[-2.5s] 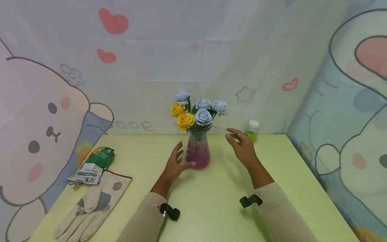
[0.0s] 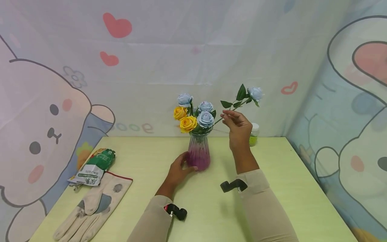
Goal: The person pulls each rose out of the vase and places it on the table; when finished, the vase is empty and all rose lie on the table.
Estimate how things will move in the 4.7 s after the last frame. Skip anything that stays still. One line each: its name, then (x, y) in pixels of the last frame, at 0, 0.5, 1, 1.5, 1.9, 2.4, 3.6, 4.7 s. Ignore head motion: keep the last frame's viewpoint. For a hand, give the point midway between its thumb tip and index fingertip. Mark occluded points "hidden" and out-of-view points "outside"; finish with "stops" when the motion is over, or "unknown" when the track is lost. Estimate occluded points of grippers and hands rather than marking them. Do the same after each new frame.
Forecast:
light blue rose: (255, 95) (283, 97) (286, 105) (242, 120) (229, 134) (221, 141) (216, 141) hidden
right hand: (221, 114) (241, 108) (250, 118) (227, 140) (220, 154) (215, 156) (211, 129) (206, 119)

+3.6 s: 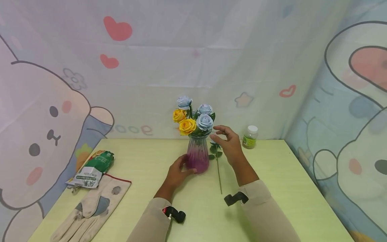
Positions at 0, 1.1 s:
right hand: (210, 131) (205, 122)

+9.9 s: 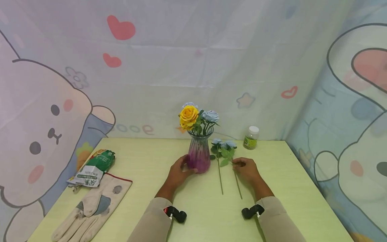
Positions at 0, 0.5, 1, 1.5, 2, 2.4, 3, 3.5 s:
light blue rose: (210, 117) (210, 117) (210, 117) (210, 117) (210, 117) (210, 117) (216, 115) (224, 112)
right hand: (229, 162) (230, 155) (222, 142) (212, 132) (207, 127) (203, 126) (207, 124) (212, 119)

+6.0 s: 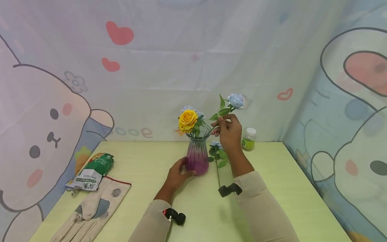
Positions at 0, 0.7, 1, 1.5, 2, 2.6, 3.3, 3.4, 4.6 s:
light blue rose: (236, 101) (241, 93) (251, 94) (271, 104) (276, 113) (248, 121) (245, 137) (245, 139) (239, 148)
right hand: (217, 118) (214, 120) (219, 118) (233, 118) (243, 127) (237, 145) (240, 160) (240, 161) (241, 158)

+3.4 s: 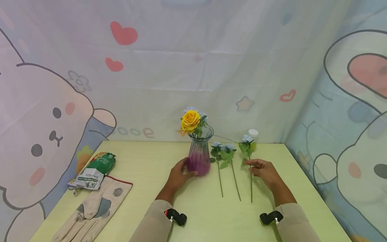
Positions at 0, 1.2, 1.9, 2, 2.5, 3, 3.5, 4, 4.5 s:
light blue rose: (247, 140) (241, 149) stops
yellow rose: (191, 120) (191, 120) (191, 120) (191, 120) (191, 120) (190, 121) (205, 113) (230, 104) (252, 105)
right hand: (242, 163) (243, 159) (215, 141) (211, 139) (199, 134) (195, 133) (200, 129) (213, 122) (217, 123)

